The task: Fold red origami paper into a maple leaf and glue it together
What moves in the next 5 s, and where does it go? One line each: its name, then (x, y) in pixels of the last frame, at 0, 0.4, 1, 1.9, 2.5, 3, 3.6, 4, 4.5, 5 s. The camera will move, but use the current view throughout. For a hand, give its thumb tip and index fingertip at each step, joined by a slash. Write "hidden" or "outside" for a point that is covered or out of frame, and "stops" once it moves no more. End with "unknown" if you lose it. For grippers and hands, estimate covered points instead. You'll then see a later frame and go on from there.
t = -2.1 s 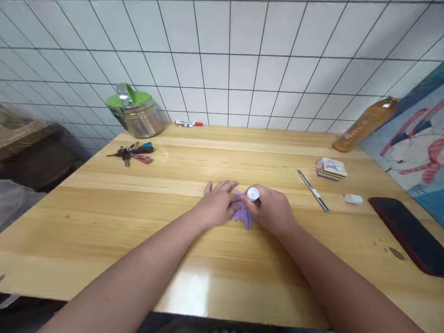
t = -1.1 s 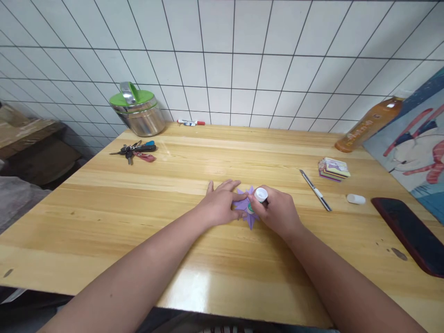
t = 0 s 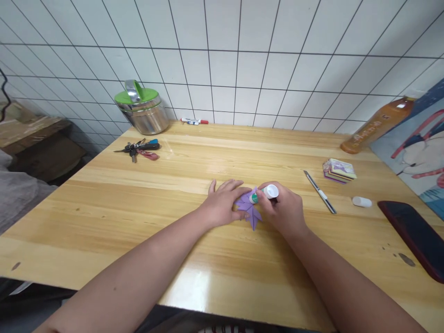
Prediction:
purple origami maple leaf: (249, 209) (248, 209) (246, 211) (247, 213) (248, 209) (251, 208) (246, 201) stops
green and white glue stick: (265, 194) (263, 192) (257, 196) (257, 199) (283, 183) (337, 168) (332, 174) (329, 177) stops
thin purple paper stem: hidden hidden hidden hidden (271, 205) (271, 205) (271, 205) (268, 200) (287, 186) (272, 191)
left hand: (248, 217)/(252, 192) (243, 197)/(245, 194) (242, 199)/(244, 194) (242, 207)/(245, 197) (239, 209)/(244, 199) (248, 218)/(252, 197) (245, 212)/(248, 191) (244, 211)/(244, 191) (247, 204)/(246, 188) (245, 212)/(246, 193)
right hand: (257, 191)/(260, 192) (255, 190)/(259, 190) (246, 197)/(250, 196) (249, 198)/(251, 197) (292, 177)/(286, 174) (324, 171)/(332, 162) unknown

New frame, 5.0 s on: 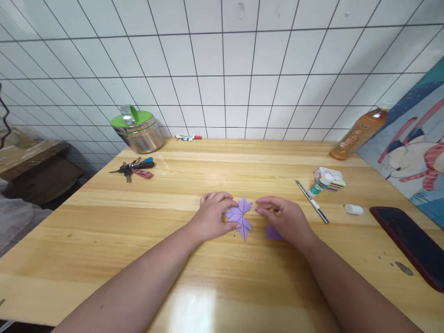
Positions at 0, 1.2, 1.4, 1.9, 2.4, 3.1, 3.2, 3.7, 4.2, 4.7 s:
thin purple paper stem: (262, 205) (247, 214) (249, 215) (246, 215) (247, 215) (257, 228) stops
small purple paper rectangle: (274, 233) hidden hidden hidden hidden (278, 235) (280, 230) (265, 217) (252, 218) (251, 217)
left hand: (239, 227)/(239, 207) (241, 212)/(237, 207) (240, 212)/(237, 207) (240, 212)/(237, 206) (237, 210)/(237, 212) (236, 232)/(230, 218) (232, 228)/(232, 217) (235, 219)/(242, 210) (246, 221)/(243, 224) (240, 210)/(236, 214)
right hand: (259, 208)/(256, 206) (247, 214)/(245, 217) (247, 215)/(245, 217) (250, 217)/(243, 219) (250, 215)/(249, 216) (289, 235)/(289, 233) (290, 234)/(289, 232) (270, 224)/(267, 215) (257, 214)/(257, 213) (255, 210)/(256, 209)

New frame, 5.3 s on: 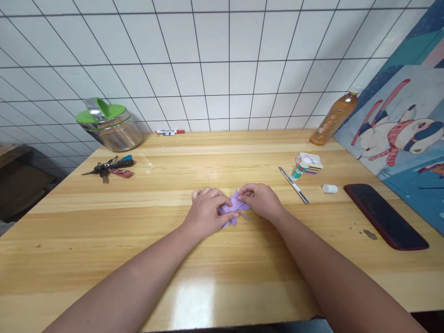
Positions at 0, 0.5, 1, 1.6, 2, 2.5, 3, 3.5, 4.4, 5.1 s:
purple origami maple leaf: (233, 211) (236, 209) (237, 207) (237, 204) (235, 199) (235, 203) (238, 199) stops
left hand: (238, 216)/(232, 208) (239, 225)/(237, 204) (237, 218)/(238, 207) (242, 230)/(238, 208) (243, 235)/(237, 209) (245, 240)/(238, 209) (245, 238)/(241, 206) (245, 240)/(243, 209) (244, 243)/(241, 210) (245, 242)/(238, 210)
right hand: (239, 198)/(239, 198) (239, 199)/(239, 198) (239, 200)/(239, 198) (245, 201)/(237, 191) (237, 224)/(232, 203) (238, 222)/(235, 198) (248, 215)/(243, 190) (246, 206)/(245, 206) (249, 203)/(245, 193) (237, 200)/(246, 194)

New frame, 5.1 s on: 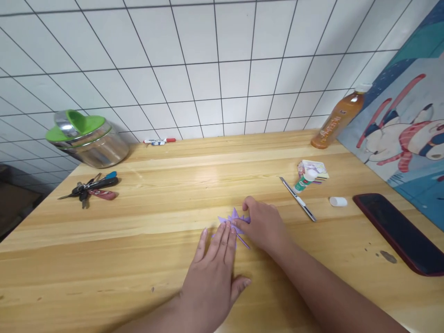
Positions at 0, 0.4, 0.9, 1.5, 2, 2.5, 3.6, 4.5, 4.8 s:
purple origami maple leaf: (234, 220) (233, 220) (234, 224) (235, 222) (229, 225) (236, 204) (217, 209) (228, 196) (235, 190)
thin purple paper stem: (243, 242) (243, 242) (243, 242) (243, 242) (238, 234) (240, 216) (221, 221) (233, 208) (238, 202)
left hand: (248, 273)/(238, 232) (243, 258)/(240, 231) (246, 276)/(239, 233) (248, 276)/(237, 234) (211, 226)/(205, 197) (187, 209)/(198, 189) (213, 214)/(211, 201) (194, 210)/(198, 189) (194, 207)/(201, 190)
right hand: (235, 219)/(245, 212) (236, 218)/(244, 211) (240, 212)/(246, 211) (242, 214)/(244, 209) (243, 239)/(245, 238) (244, 217)/(246, 226) (226, 226)/(223, 228) (234, 215)/(232, 217) (239, 208)/(236, 209)

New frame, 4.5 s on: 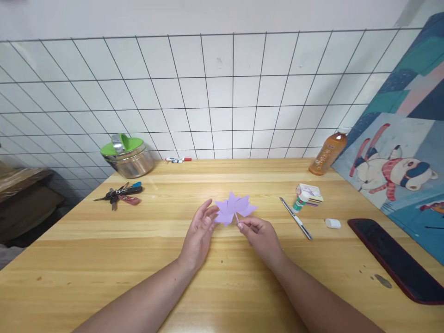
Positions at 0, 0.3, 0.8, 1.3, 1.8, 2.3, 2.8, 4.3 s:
purple origami maple leaf: (234, 208) (240, 203) (246, 193) (235, 173) (232, 165) (234, 167) (228, 181) (213, 189)
thin purple paper stem: (237, 219) (242, 214) (249, 202) (239, 179) (234, 172) (234, 177) (227, 191) (216, 199)
left hand: (207, 215)/(210, 200) (206, 214)/(212, 201) (201, 213)/(205, 203) (212, 218)/(219, 216) (217, 220)/(227, 225) (217, 213)/(220, 209) (226, 198)/(225, 195) (217, 202)/(218, 202)
right hand: (238, 224)/(236, 228) (243, 219)/(240, 221) (249, 207)/(248, 210) (240, 182)/(238, 187) (235, 174)/(234, 178) (233, 180)/(231, 184) (229, 196)/(224, 198) (222, 203)/(221, 207)

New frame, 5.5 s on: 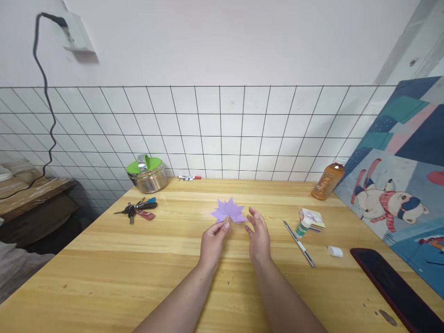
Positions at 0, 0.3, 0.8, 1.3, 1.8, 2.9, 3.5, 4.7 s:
purple origami maple leaf: (228, 211) (227, 210) (222, 207) (233, 216) (227, 218) (227, 223) (223, 221) (222, 214)
thin purple paper stem: (228, 220) (226, 219) (222, 217) (232, 226) (226, 232) (227, 236) (225, 235) (223, 228)
small purple paper rectangle: hidden hidden (222, 208) (233, 216) (227, 218) (227, 224) (225, 221) (222, 214)
left hand: (230, 224)/(230, 221) (226, 223)/(225, 220) (223, 221)/(221, 220) (235, 229)/(232, 223) (224, 220)/(226, 218) (224, 221)/(226, 219) (222, 219)/(222, 218) (218, 217)/(216, 219)
right hand: (254, 215)/(250, 210) (251, 217)/(251, 213) (248, 217)/(245, 212) (241, 216)/(242, 215) (234, 221)/(235, 216) (235, 222)/(236, 227) (232, 223)/(232, 215) (225, 230)/(218, 233)

